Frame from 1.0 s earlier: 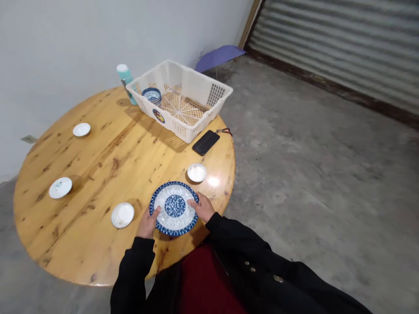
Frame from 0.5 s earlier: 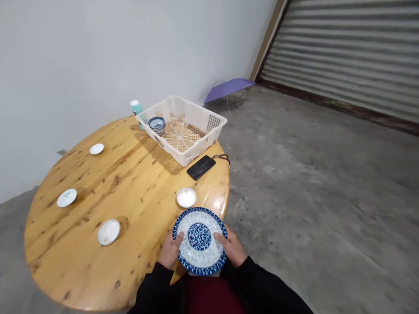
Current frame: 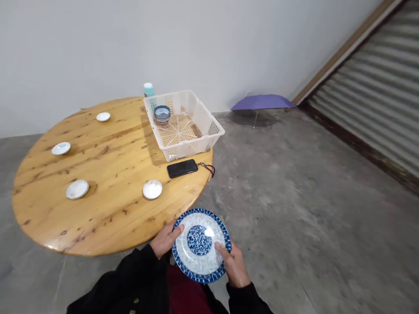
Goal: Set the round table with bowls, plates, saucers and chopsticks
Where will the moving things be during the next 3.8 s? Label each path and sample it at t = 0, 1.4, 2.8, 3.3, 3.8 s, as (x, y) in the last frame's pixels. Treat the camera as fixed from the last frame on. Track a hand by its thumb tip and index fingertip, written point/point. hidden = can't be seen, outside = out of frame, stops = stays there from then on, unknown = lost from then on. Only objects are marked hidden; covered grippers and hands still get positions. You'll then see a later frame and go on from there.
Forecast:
blue and white patterned plate: (201, 243) hidden (178, 143) (182, 144) (182, 144)

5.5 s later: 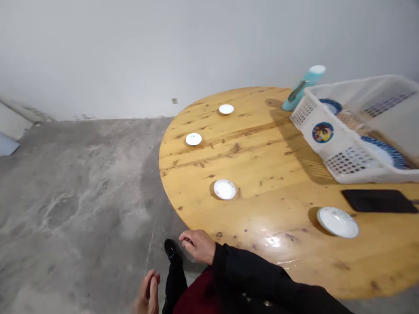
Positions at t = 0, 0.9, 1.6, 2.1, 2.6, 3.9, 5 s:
small white saucer: (226, 109) (226, 109) (226, 109) (228, 103) (230, 108) (202, 137) (150, 200)
left hand: (155, 278)/(157, 273) (148, 162)/(151, 164) (190, 116)/(187, 118) (223, 98)/(221, 102) (226, 101)/(223, 104) (204, 127)/(209, 128) (150, 191)/(149, 192)
right hand: (185, 242)/(179, 242) (153, 175)/(152, 174) (168, 152)/(170, 157) (169, 141)/(169, 149) (176, 142)/(178, 144) (198, 137)/(201, 140) (143, 202)/(149, 202)

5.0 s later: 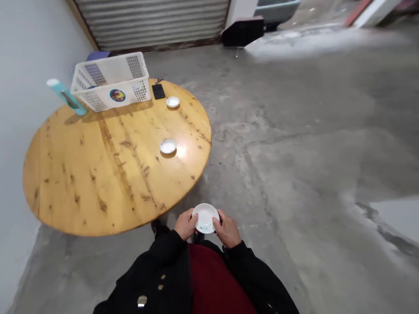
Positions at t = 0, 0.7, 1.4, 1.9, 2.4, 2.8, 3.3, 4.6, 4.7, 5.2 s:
small white saucer: (206, 218) (201, 155) (170, 136) (170, 138) (166, 136) (165, 137) (191, 130) (198, 79) (190, 78) (173, 87)
left hand: (198, 213)/(199, 218) (191, 163)/(195, 165) (165, 148)/(165, 150) (166, 151)/(159, 152) (162, 151)/(156, 153) (159, 152)/(160, 154) (186, 141)/(188, 145) (195, 92)/(196, 96) (188, 92)/(187, 97) (174, 101)/(172, 105)
right hand: (213, 217)/(209, 214) (205, 157)/(204, 160) (177, 140)/(173, 142) (175, 143)/(169, 142) (171, 143)/(166, 142) (171, 145)/(170, 147) (196, 137)/(193, 140) (199, 87)/(196, 92) (192, 88)/(188, 93) (176, 96)/(174, 100)

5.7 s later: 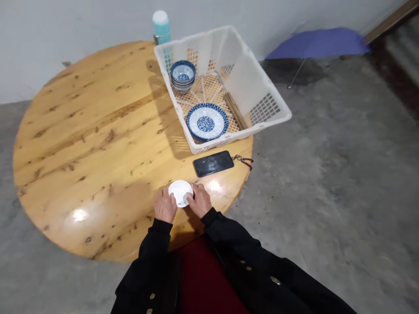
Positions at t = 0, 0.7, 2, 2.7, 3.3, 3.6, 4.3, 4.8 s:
small white saucer: (181, 193) (178, 194) (237, 167) (213, 61) (205, 75) (204, 75) (202, 77) (205, 75)
left hand: (171, 194)/(169, 188) (170, 192)/(169, 186) (225, 178)/(219, 164) (210, 122)/(197, 115) (206, 86)/(201, 84) (205, 93)/(202, 91) (202, 108)/(201, 104) (201, 120)/(199, 116)
right hand: (189, 194)/(188, 183) (186, 191)/(186, 187) (247, 176)/(232, 167) (214, 67)/(213, 64) (208, 77)/(209, 74) (206, 72)/(207, 74) (197, 81)/(200, 70) (199, 76)/(202, 64)

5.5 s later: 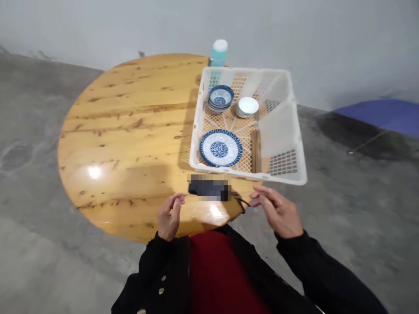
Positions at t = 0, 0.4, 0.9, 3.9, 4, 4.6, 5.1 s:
blue and white patterned plate: (221, 148) (221, 148) (221, 148) (250, 180) (235, 205) outside (87, 292)
left hand: (178, 199)/(182, 196) (165, 206)/(170, 201) (171, 207)/(169, 200) (216, 195)/(214, 185) (207, 211)/(208, 198) outside/(106, 307) (61, 306)/(79, 286)
right hand: (259, 195)/(251, 190) (208, 233)/(203, 229) (219, 223)/(212, 219) (260, 163)/(252, 157) (247, 184)/(239, 176) (132, 301)/(137, 288) (106, 272)/(111, 265)

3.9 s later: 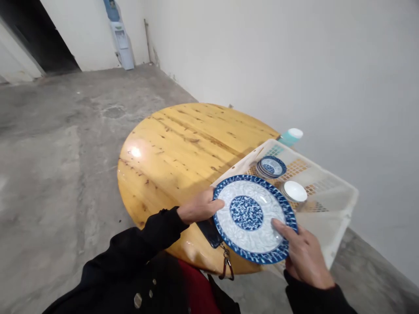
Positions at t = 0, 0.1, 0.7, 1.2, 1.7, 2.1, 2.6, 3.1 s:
blue and white patterned plate: (251, 216) (229, 223) (96, 229) (96, 198) (116, 158) (131, 145) (144, 140) (176, 138)
left hand: (218, 207)/(222, 203) (203, 212)/(209, 207) (78, 220)/(92, 215) (81, 190)/(91, 191) (108, 147)/(114, 151) (129, 135)/(134, 139) (146, 127)/(151, 134) (176, 127)/(178, 130)
right hand: (271, 219)/(268, 215) (247, 225)/(245, 219) (110, 224)/(116, 223) (109, 198)/(113, 198) (125, 162)/(127, 162) (136, 154)/(136, 155) (141, 144)/(144, 148) (175, 144)/(176, 146)

